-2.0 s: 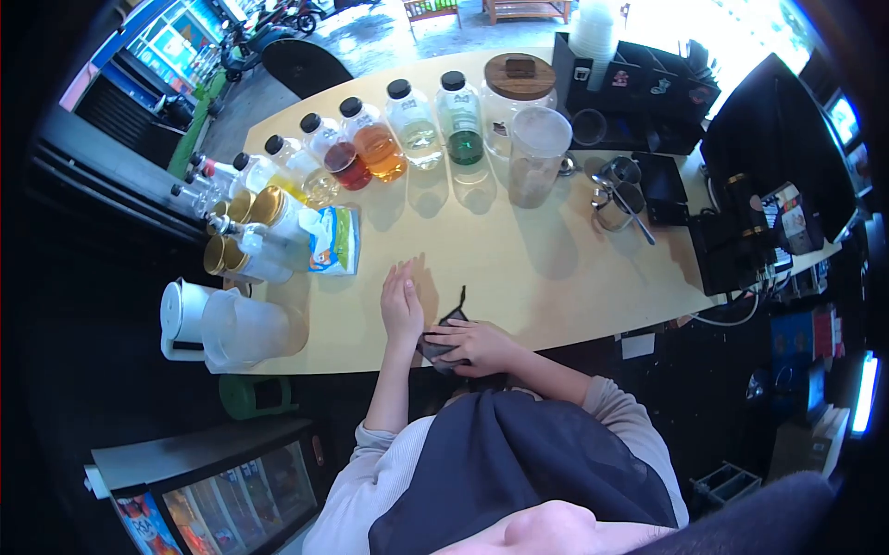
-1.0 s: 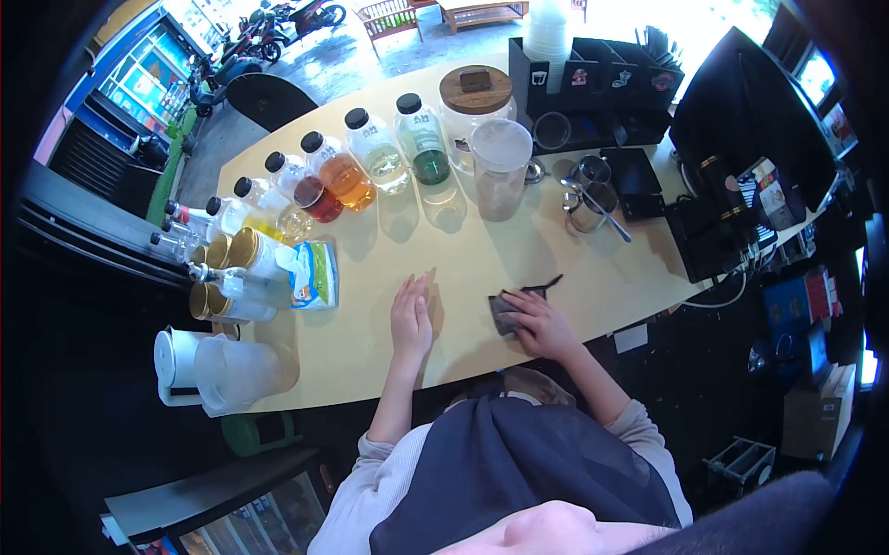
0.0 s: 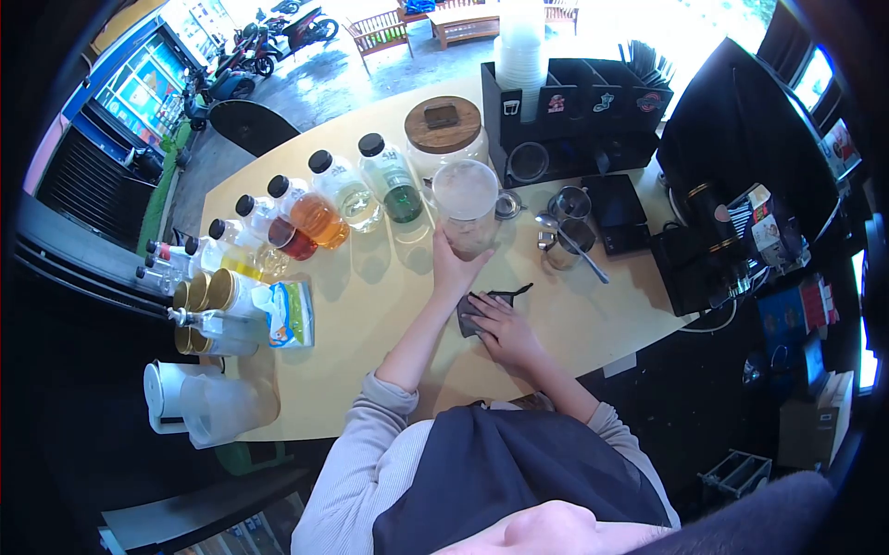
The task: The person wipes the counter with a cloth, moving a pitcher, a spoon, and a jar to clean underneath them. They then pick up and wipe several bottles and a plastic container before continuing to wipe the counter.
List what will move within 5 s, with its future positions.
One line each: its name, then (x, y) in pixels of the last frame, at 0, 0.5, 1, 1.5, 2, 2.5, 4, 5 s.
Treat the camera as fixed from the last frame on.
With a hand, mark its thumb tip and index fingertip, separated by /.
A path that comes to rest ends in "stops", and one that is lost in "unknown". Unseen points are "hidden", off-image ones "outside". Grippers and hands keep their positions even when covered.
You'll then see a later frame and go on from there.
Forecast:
dark gray cloth: (481, 311) (482, 310) (486, 298) (463, 247) (493, 253) (473, 280) (478, 281) (462, 237)
tall translucent plastic container with lid: (467, 208) (459, 211) (401, 262) (379, 285) (378, 272) (364, 276) (371, 277) (354, 276)
left hand: (492, 250)/(443, 212) (489, 247)/(449, 219) (438, 299)/(407, 274) (425, 314)/(391, 291) (420, 302)/(391, 281) (410, 304)/(379, 284) (416, 307)/(379, 282) (401, 306)/(372, 283)
right hand: (483, 330)/(469, 314) (482, 329)/(469, 313) (483, 327)/(475, 299) (453, 268)/(450, 242) (485, 271)/(482, 246) (477, 301)/(463, 285) (471, 306)/(466, 281) (451, 252)/(450, 228)

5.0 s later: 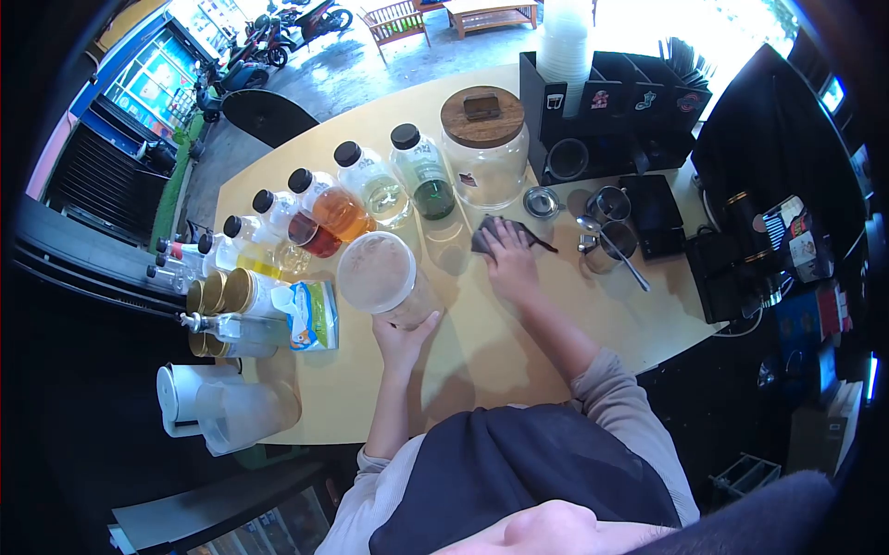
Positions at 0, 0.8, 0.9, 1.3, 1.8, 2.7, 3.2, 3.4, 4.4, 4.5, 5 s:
dark gray cloth: (497, 236) (462, 240) (448, 258) (480, 252) (435, 283) (482, 279) (477, 247) (498, 266) (527, 322) stops
tall translucent plastic container with lid: (386, 280) (371, 285) (368, 282) (352, 284) (350, 286) (347, 287) (374, 280) (380, 281) (457, 225) (460, 220) (515, 200)
left hand: (436, 311)/(403, 286) (422, 313)/(402, 297) (417, 311)/(398, 295) (405, 311)/(387, 294) (401, 310)/(386, 300) (395, 312)/(371, 296) (423, 313)/(406, 296) (427, 309)/(413, 299) (491, 274)/(476, 256) (499, 272)/(477, 242) (539, 246)/(502, 210)
right hand: (486, 252)/(485, 226) (458, 258)/(449, 232) (451, 276)/(438, 253) (480, 271)/(467, 250) (447, 298)/(429, 284) (491, 302)/(474, 287) (480, 265)/(465, 248) (503, 281)/(488, 266) (532, 349)/(512, 335) (538, 343)/(519, 327) (540, 344)/(518, 326)

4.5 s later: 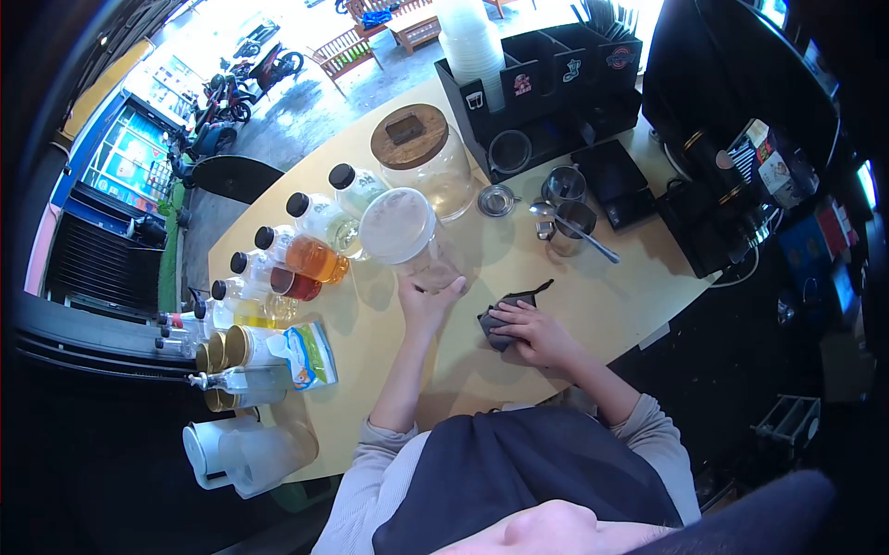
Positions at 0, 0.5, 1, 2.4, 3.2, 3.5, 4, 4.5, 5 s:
dark gray cloth: (506, 318) (504, 319) (503, 320) (491, 323) (491, 323) (479, 292) (460, 274) (468, 255) (490, 239)
tall translucent plastic container with lid: (408, 240) (460, 207) (461, 207) (468, 208) (345, 299) (312, 370) (318, 382) stops
left hand: (461, 279)/(435, 256) (497, 245)/(455, 219) (496, 239)/(452, 216) (461, 273)/(427, 248) (397, 315)/(358, 304) (360, 369)/(324, 369) (375, 376)/(334, 398) (441, 277)/(403, 253) (464, 176)/(385, 173)
right hand: (519, 340)/(496, 328) (521, 340)/(495, 327) (521, 339)/(494, 327) (503, 341)/(480, 331) (500, 338)/(479, 327) (480, 310)/(463, 292) (461, 290)/(446, 272) (465, 269)/(451, 250) (471, 256)/(462, 234)

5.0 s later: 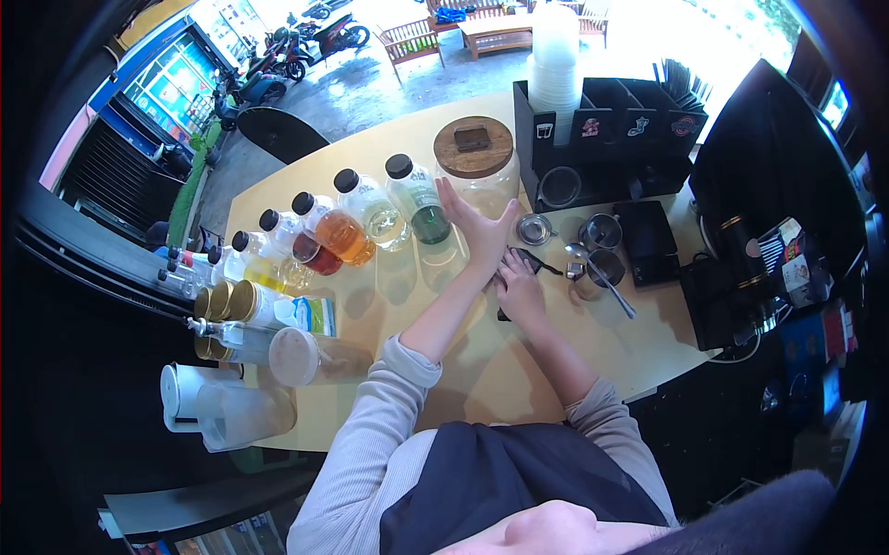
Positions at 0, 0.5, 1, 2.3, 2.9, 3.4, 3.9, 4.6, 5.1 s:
dark gray cloth: (520, 265) (520, 267) (518, 265) (507, 267) (530, 300) (516, 274) (490, 239) (499, 200) (506, 207)
large glass jar with wooden lid: (478, 172) (486, 170) (488, 171) (488, 178) (476, 219) (431, 275) (415, 292) stops
left hand: (514, 199)/(441, 175) (519, 191)/(451, 172) (525, 195)/(446, 176) (518, 172)/(436, 144) (502, 226)/(421, 188) (458, 297)/(375, 249) (440, 323)/(357, 275) stops
right hand: (498, 276)/(495, 253) (496, 276)/(497, 257) (496, 275)/(496, 253) (498, 278)/(495, 256) (527, 305)/(523, 288) (515, 271)/(516, 255) (472, 249)/(474, 225) (484, 206)/(492, 185) (494, 215)/(502, 191)

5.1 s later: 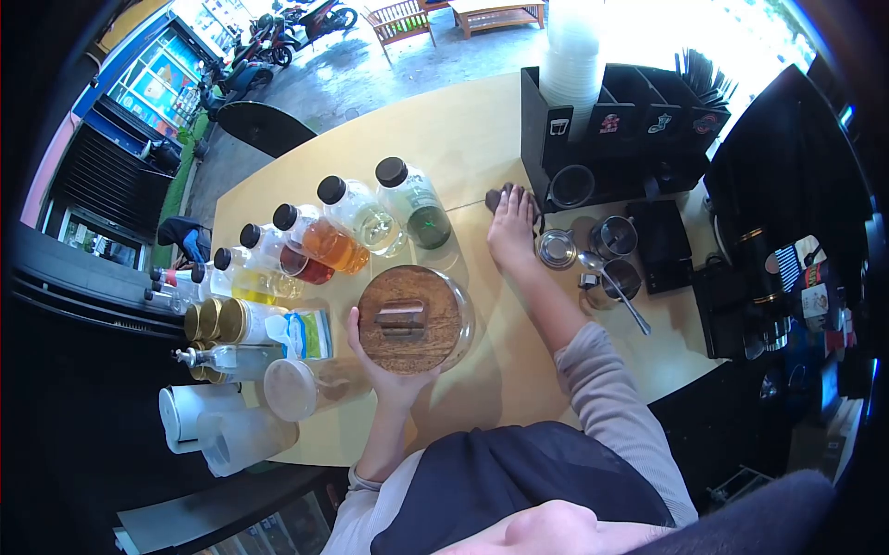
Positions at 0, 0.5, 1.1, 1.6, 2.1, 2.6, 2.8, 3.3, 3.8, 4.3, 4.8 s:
dark gray cloth: (511, 205) (491, 202) (489, 194) (487, 188) (480, 219) (506, 230) (508, 204) (480, 184) (476, 207) (489, 262) (478, 212)
right hand: (497, 215)/(507, 187) (485, 216)/(475, 194) unknown

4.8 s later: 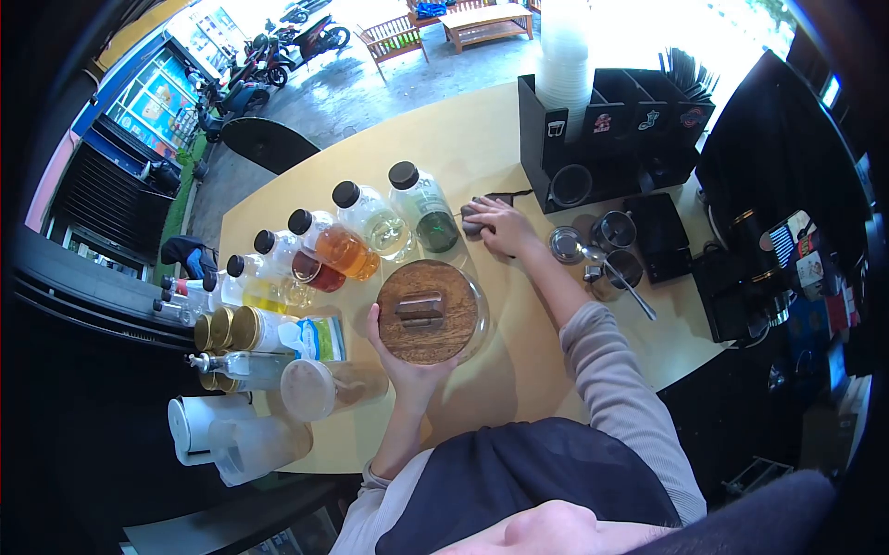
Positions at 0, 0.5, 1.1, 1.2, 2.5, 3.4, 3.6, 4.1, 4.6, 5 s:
dark gray cloth: (483, 215) (519, 221) (536, 307) (536, 306) (539, 311) (538, 310) (538, 310) (533, 333) (482, 260) (475, 316)
large glass jar with wooden lid: (432, 311) (430, 306) (440, 285) (445, 273) (503, 198) (498, 172) stops
left hand: (461, 348)/(372, 300) (460, 344)/(368, 298) (466, 317)/(410, 276) (470, 306)/(413, 264) (531, 202)/(451, 171) (527, 167)/(450, 143) (528, 168)/(451, 144) (476, 339)/(479, 328) (439, 336)/(426, 312) (436, 323)/(425, 298)
right hand: (485, 226)/(468, 214) (505, 233)/(511, 205) (536, 330)/(519, 310) (536, 329)/(521, 311) (541, 327)/(529, 317) (539, 326)/(529, 316) (539, 325)/(529, 316) (534, 349)/(521, 335) (478, 279)/(469, 250) (483, 335)/(460, 319)

